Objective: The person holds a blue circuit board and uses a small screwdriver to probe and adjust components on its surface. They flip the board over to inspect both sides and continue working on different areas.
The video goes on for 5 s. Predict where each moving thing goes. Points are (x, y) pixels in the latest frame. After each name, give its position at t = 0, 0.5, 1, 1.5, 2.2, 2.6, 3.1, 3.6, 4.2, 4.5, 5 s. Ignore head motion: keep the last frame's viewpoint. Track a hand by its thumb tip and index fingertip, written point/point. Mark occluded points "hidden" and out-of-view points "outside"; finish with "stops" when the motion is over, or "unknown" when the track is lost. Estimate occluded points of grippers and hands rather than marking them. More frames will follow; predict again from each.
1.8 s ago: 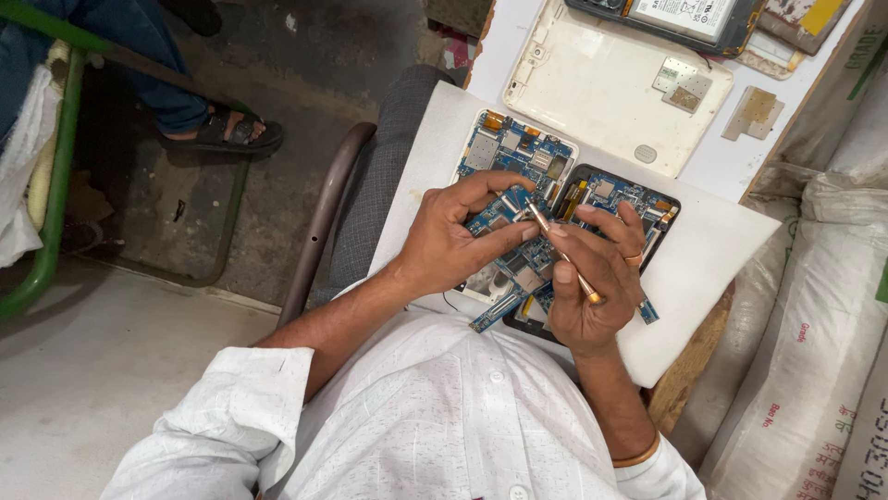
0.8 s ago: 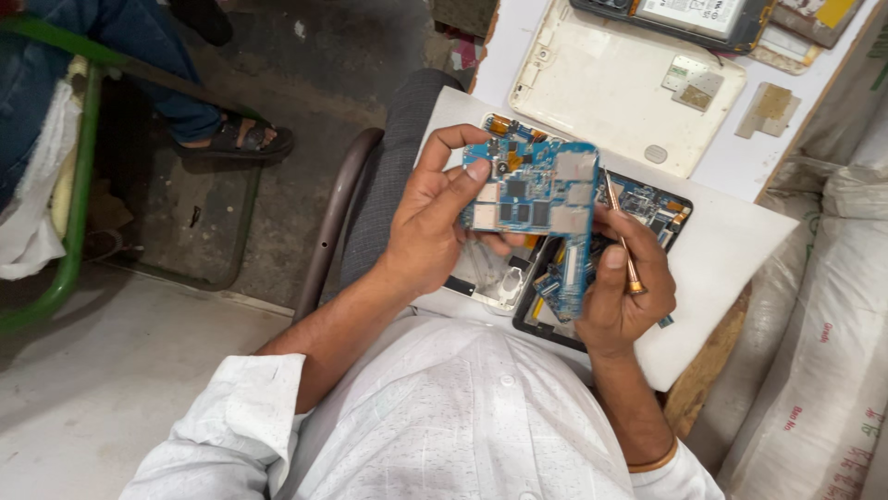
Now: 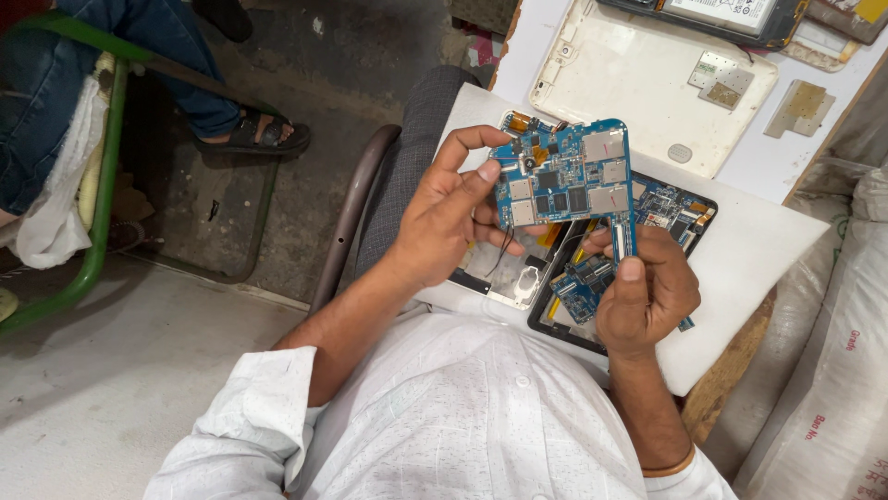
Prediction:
blue L-shaped circuit board with wires: (566, 176) (562, 175) (558, 214) (555, 217) (552, 215) (552, 213) (552, 214) (548, 208) (548, 190) (543, 168) (556, 168)
small copper-coloured screwdriver: (632, 264) (632, 269) (631, 274) (631, 272) (630, 270) (629, 267) (628, 264) (619, 211) (612, 224) (633, 216) (653, 214)
left hand: (490, 164)/(510, 139) (504, 185)/(508, 132) (497, 190)/(522, 147) (498, 190)/(527, 150) (496, 185)/(525, 154) (492, 183)/(522, 153) (491, 186)/(521, 152) (487, 181)/(515, 146) (482, 174)/(503, 137) (473, 166)/(486, 131) (485, 176)/(490, 141)
right hand: (629, 256)/(614, 242) (641, 305)/(607, 243) (611, 237)/(611, 245) (613, 232)/(607, 240) (610, 233)/(605, 236) (609, 233)/(605, 238) (608, 233)/(607, 236) (608, 235)/(607, 227) (596, 264)/(603, 232) (564, 296)/(615, 219) (599, 243)/(632, 216)

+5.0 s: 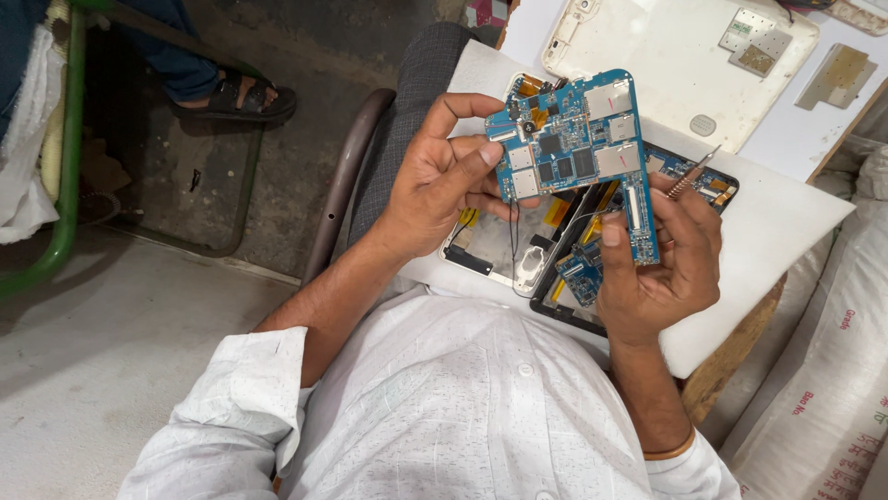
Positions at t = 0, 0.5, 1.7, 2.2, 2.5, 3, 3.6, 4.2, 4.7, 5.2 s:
blue L-shaped circuit board with wires: (572, 139) (578, 147) (577, 142) (578, 140) (580, 148) (582, 162) (583, 168) (568, 159) (534, 240) (538, 232)
small copper-coloured screwdriver: (677, 190) (687, 181) (681, 184) (687, 183) (681, 200) (690, 203) (687, 214) (662, 209) (611, 205) (612, 211)
left hand: (492, 147)/(498, 107) (502, 164)/(503, 129) (495, 156)/(504, 115) (496, 152)/(513, 106) (501, 152)/(519, 109) (506, 159)/(526, 117) (509, 163)/(529, 122) (491, 143)/(520, 105) (515, 177)/(540, 161) (522, 167)/(541, 156)
right hand: (616, 222)/(654, 193) (643, 217)/(664, 182) (633, 217)/(657, 183) (634, 219)/(661, 183) (622, 241)/(656, 199) (619, 237)/(668, 199) (618, 247)/(662, 211) (608, 227)/(639, 208) (612, 254)/(600, 211) (542, 294)/(600, 210)

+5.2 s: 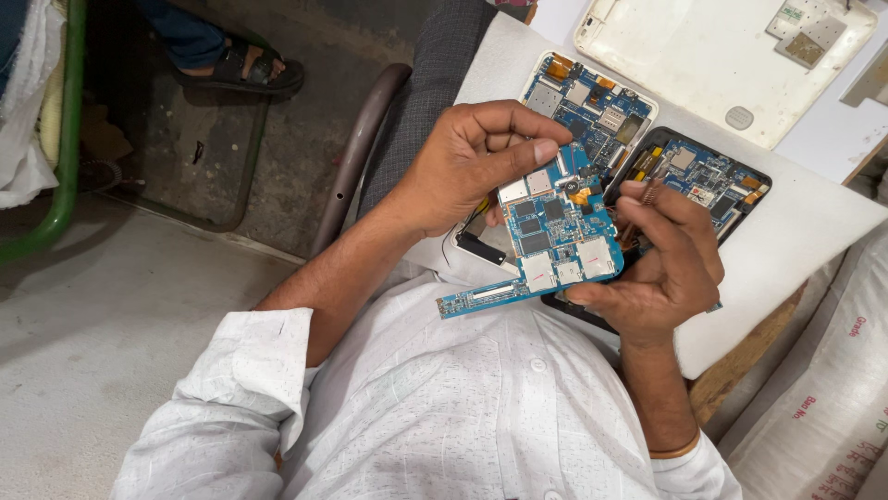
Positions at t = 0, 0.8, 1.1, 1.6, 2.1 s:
blue L-shaped circuit board with wires: (559, 222) (547, 211) (548, 207) (553, 209) (556, 205)
small copper-coloured screwdriver: (641, 203) (627, 208) (629, 204) (612, 210) (624, 207)
left hand: (546, 152)/(566, 141) (522, 157)/(560, 129) (521, 150)/(549, 151) (528, 154)/(546, 161) (525, 153)/(546, 152)
right hand: (561, 287)/(626, 201) (540, 280)/(607, 218) (540, 274)/(607, 211) (547, 277)/(599, 221) (557, 260)/(611, 220)

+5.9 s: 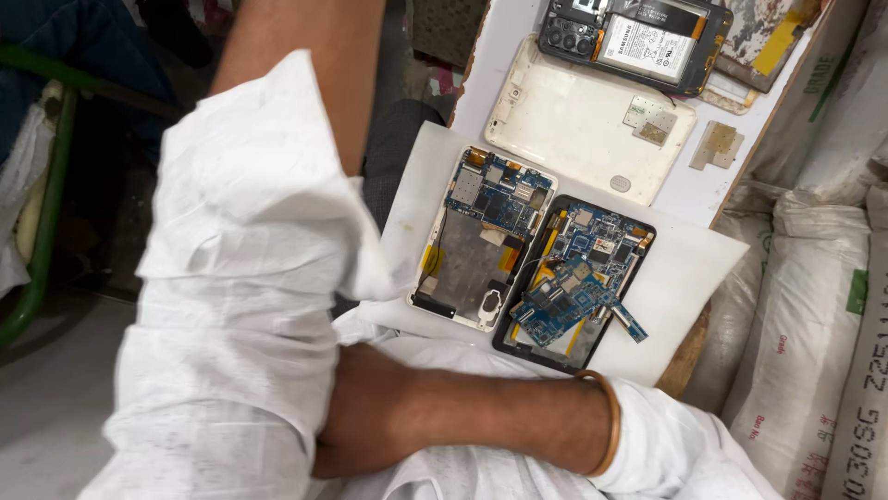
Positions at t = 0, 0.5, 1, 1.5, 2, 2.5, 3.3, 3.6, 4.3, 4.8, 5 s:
blue L-shaped circuit board with wires: hidden (495, 172) (535, 225) (536, 225) (531, 221) (527, 223) (528, 220) (526, 218) (525, 227) stops
small copper-coloured screwdriver: hidden (613, 226) (614, 231) (615, 230) (610, 229) (614, 231) (580, 238) (632, 237) (599, 233) stops
right hand: (281, 459)/(317, 435) (576, 245)/(569, 243) (588, 233)/(594, 205) (590, 234)/(600, 206) (583, 235)/(593, 205) (591, 236)/(600, 205) (551, 242)/(552, 228) (576, 238)/(605, 208) (561, 245)/(581, 215) stops

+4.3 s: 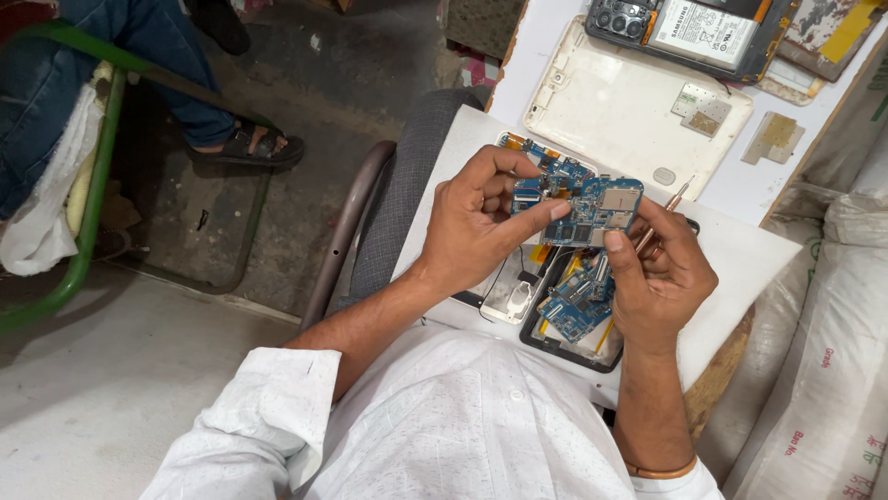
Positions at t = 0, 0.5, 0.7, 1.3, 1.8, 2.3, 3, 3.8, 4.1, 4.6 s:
left hand: (559, 206)/(536, 175) (544, 211)/(536, 181) (535, 209)/(532, 188) (531, 226)/(524, 189) (527, 215)/(529, 187) (521, 204)/(528, 189) (520, 209)/(510, 184) (526, 206)/(538, 179) (524, 202)/(532, 172) (519, 221)/(531, 174)

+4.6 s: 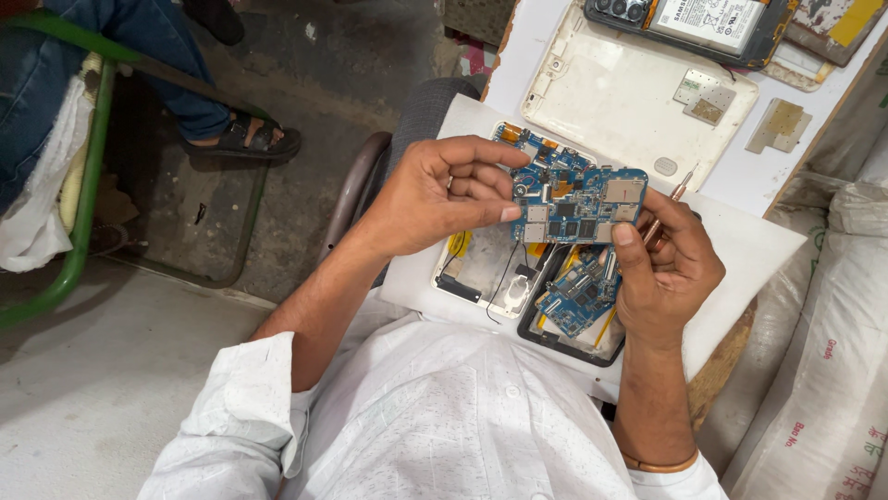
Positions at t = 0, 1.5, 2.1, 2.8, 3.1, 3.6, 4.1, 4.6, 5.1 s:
blue L-shaped circuit board with wires: (580, 204) (583, 205) (576, 207) (581, 207) (573, 202) (594, 196) (600, 190) stops
small copper-coloured screwdriver: (665, 211) (666, 213) (659, 213) (667, 215) (660, 217) (676, 219) (683, 217) (675, 217) (675, 219)
left hand: (511, 215)/(524, 166) (524, 193)/(522, 166) (527, 192)/(515, 179) (516, 202)/(528, 172) (512, 182)/(520, 161) (521, 202)/(536, 172) (528, 227)/(535, 158) stops
right hand: (624, 226)/(644, 195) (625, 230)/(645, 197) (621, 229)/(641, 195) (631, 226)/(646, 196) (624, 224)/(643, 197) (643, 219)/(670, 190) stops

